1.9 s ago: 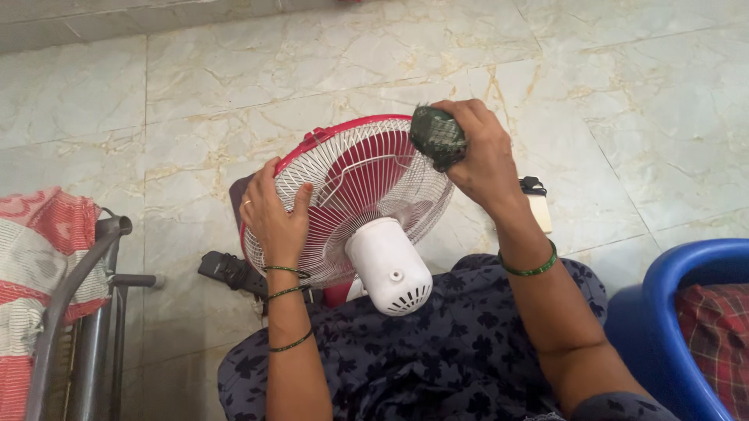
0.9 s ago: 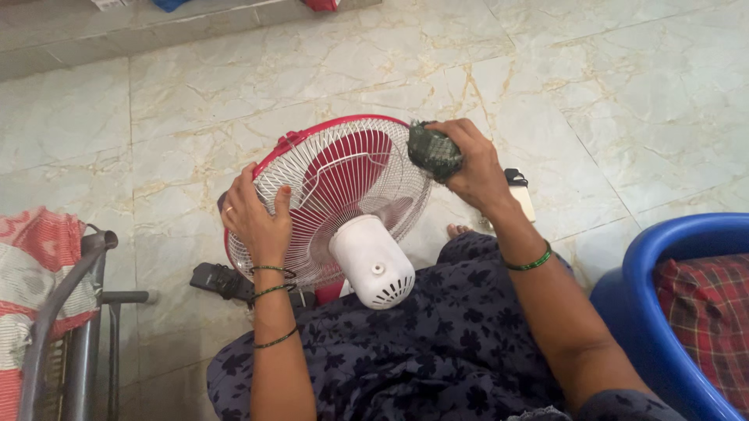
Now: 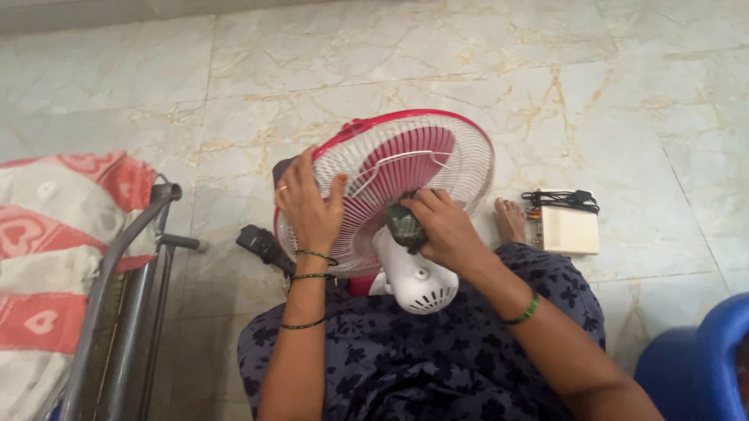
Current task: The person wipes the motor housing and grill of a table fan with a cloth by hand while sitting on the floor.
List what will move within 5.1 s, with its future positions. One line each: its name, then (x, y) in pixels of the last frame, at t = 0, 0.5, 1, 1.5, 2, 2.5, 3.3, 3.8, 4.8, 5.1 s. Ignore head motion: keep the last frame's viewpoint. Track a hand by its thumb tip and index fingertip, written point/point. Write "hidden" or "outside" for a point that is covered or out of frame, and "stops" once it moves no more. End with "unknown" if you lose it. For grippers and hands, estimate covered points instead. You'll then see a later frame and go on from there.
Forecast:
red and white table fan: (389, 205) (394, 201) (394, 205) (410, 206) (404, 206) (402, 204) (413, 200) stops
dark green patterned cloth: (405, 223) (370, 190) (365, 195) (344, 245) (348, 225) (345, 245) (339, 224) (335, 263) (369, 262) (401, 174)
left hand: (342, 174)/(306, 146) (312, 176)/(323, 150) (310, 176)/(325, 153) (291, 170)/(326, 152) (289, 170)/(332, 154) (295, 169)/(335, 149) (282, 159)/(335, 148) (293, 162)/(334, 150) (314, 162)/(341, 152) (309, 162)/(335, 153)
right hand: (419, 238)/(402, 202) (385, 204)/(369, 164) (372, 222)/(364, 171) (366, 266)/(333, 230) (360, 232)/(336, 204) (367, 262)/(329, 225) (355, 233)/(318, 212) (364, 269)/(322, 243) (394, 272)/(352, 236) (406, 202)/(389, 160)

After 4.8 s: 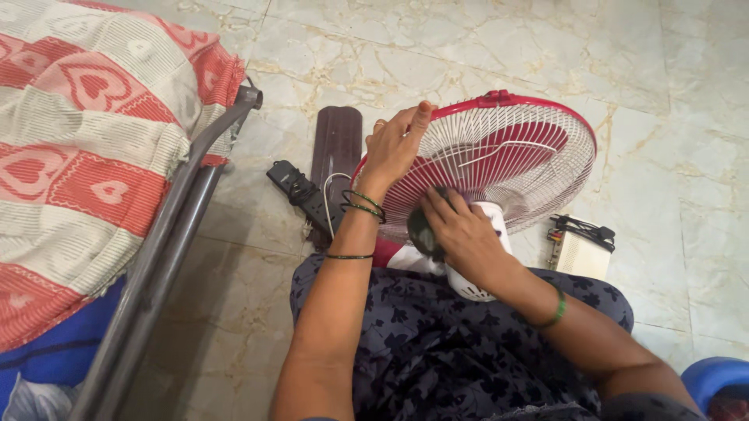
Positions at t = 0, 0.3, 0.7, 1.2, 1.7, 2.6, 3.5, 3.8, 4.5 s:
red and white table fan: (474, 182) (470, 180) (461, 183) (471, 185) (448, 180) (433, 175) (461, 173) (483, 162) (498, 147)
dark green patterned cloth: (429, 226) (505, 149) (486, 207) (490, 208) (613, 161) (572, 154) (610, 173) (640, 201) (597, 219)
left hand: (427, 108)/(434, 110) (420, 107)/(428, 109) (424, 113)/(421, 104) (437, 125)/(421, 103) (342, 127)/(328, 118) (290, 168)/(300, 187) (332, 131)/(359, 115) (365, 84)/(391, 79) (464, 118)/(435, 106)
right hand: (449, 243)/(423, 195) (494, 179)/(505, 132) (482, 226)/(485, 187) (490, 229)/(489, 193) (600, 165)/(621, 147) (578, 150)/(574, 145) (618, 178)/(598, 160) (648, 207)/(629, 185) (597, 224)/(591, 217)

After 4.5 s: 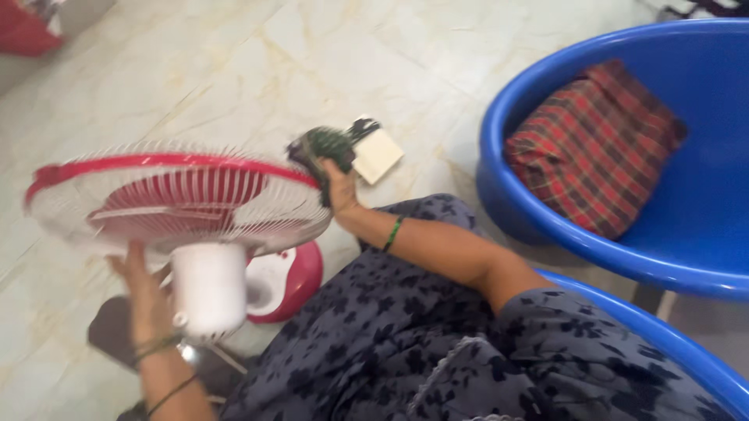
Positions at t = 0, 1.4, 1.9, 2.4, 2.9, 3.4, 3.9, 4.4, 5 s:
red and white table fan: (197, 220) (191, 287) (208, 286) (207, 276) (223, 278) (238, 257) (234, 251) (226, 260) (254, 249)
dark green patterned cloth: (323, 154) (279, 204) (258, 177) (245, 229) (263, 243) (299, 244) (306, 255) (296, 153) (260, 125)
left hand: (135, 252)/(116, 260) (156, 385)/(105, 323) (173, 366)/(76, 356) (89, 382)/(119, 355) (106, 362)/(126, 337) (96, 292)/(122, 277) (118, 272)/(101, 260) (134, 318)/(101, 304) (189, 402)/(221, 380)
right hand: (326, 160)/(320, 157) (279, 209)/(273, 203) (254, 174)/(245, 179) (226, 250)/(218, 261) (229, 261)/(213, 278) (261, 254)/(243, 268) (299, 255)/(288, 269) (291, 152)/(282, 151) (257, 119)/(239, 126)

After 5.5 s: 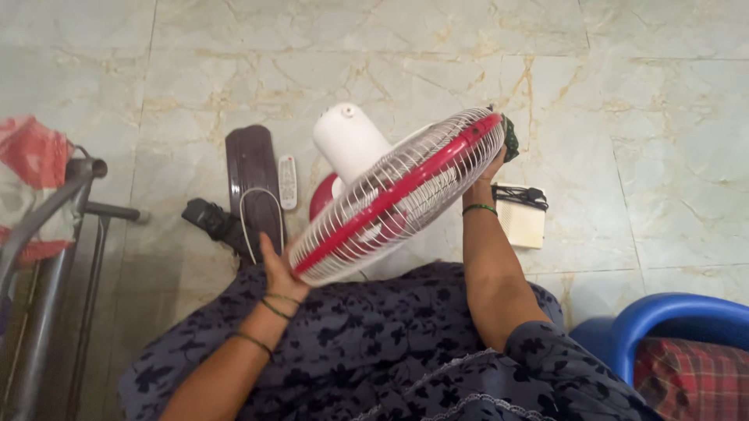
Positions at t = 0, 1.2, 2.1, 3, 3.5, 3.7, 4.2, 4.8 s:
red and white table fan: (389, 187) (348, 193) (346, 193) (361, 179) (364, 180) (354, 171) (361, 179) (360, 176)
dark green patterned cloth: (504, 138) (399, 183) (430, 176) (407, 213) (439, 183) (379, 226) (389, 222) (395, 223)
left hand: (261, 234)/(314, 227) (314, 198)/(298, 167) (287, 185)/(280, 158) (282, 180)/(276, 148) (288, 186)/(280, 152) (270, 176)/(265, 144) (285, 181)/(279, 147) (288, 179)/(281, 145)
right hand: (504, 139)/(485, 122) (364, 195)/(376, 164) (407, 193)/(430, 171) (383, 219)/(412, 201) (424, 191)/(458, 170) (369, 236)/(380, 211) (365, 226)/(392, 208) (398, 224)/(408, 205)

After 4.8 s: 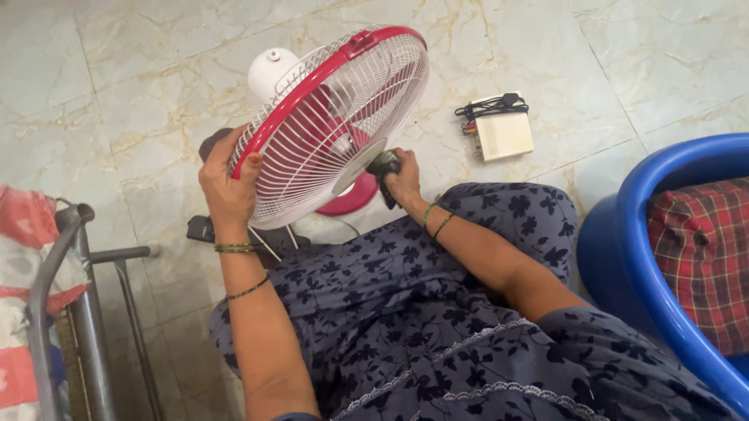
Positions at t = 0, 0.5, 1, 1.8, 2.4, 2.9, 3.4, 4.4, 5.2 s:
dark green patterned cloth: (385, 173) (434, 84) (391, 149) (409, 101) (402, 123) (390, 147) (406, 107) (370, 102) (420, 71)
left hand: (259, 150)/(244, 128) (257, 153)/(242, 129) (259, 154)/(243, 130) (261, 157)/(241, 128) (268, 160)/(247, 130) (271, 164)/(249, 135) (275, 161)/(253, 133) (273, 165)/(255, 138) (276, 168)/(255, 141)
right hand: (388, 173)/(391, 151) (435, 87)/(453, 60) (393, 142)/(402, 134) (409, 102)/(430, 74) (401, 114)/(415, 101) (387, 142)/(408, 121) (394, 122)/(422, 85) (355, 125)/(355, 90) (408, 97)/(414, 44)

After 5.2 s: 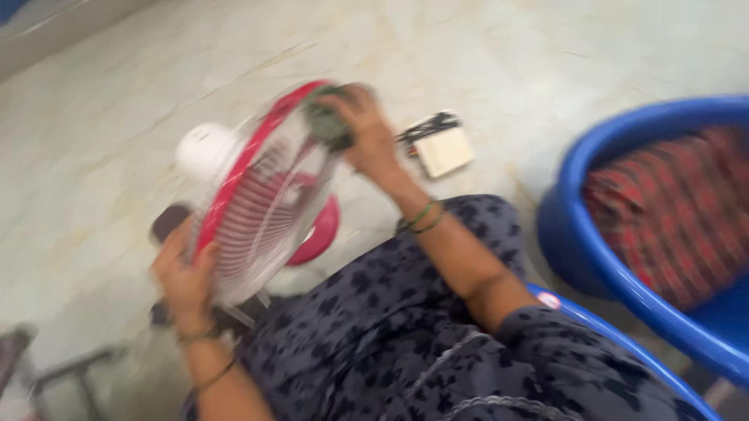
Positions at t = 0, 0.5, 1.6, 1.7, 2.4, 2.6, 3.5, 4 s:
dark green patterned cloth: (332, 116) (319, 126) (284, 192) (291, 199) (300, 213) (288, 180) (287, 213) (277, 283)
left hand: (220, 238)/(194, 216) (207, 255)/(187, 236) (217, 242)/(196, 218) (210, 239)/(192, 217) (206, 234)/(186, 216) (208, 237)/(188, 216) (192, 240)/(179, 217) (201, 240)/(187, 217)
right hand: (330, 141)/(318, 95) (333, 155)/(305, 114) (292, 218)/(271, 193) (299, 221)/(280, 197) (318, 231)/(287, 204) (291, 206)/(287, 168) (282, 232)/(270, 208) (309, 283)/(263, 285)

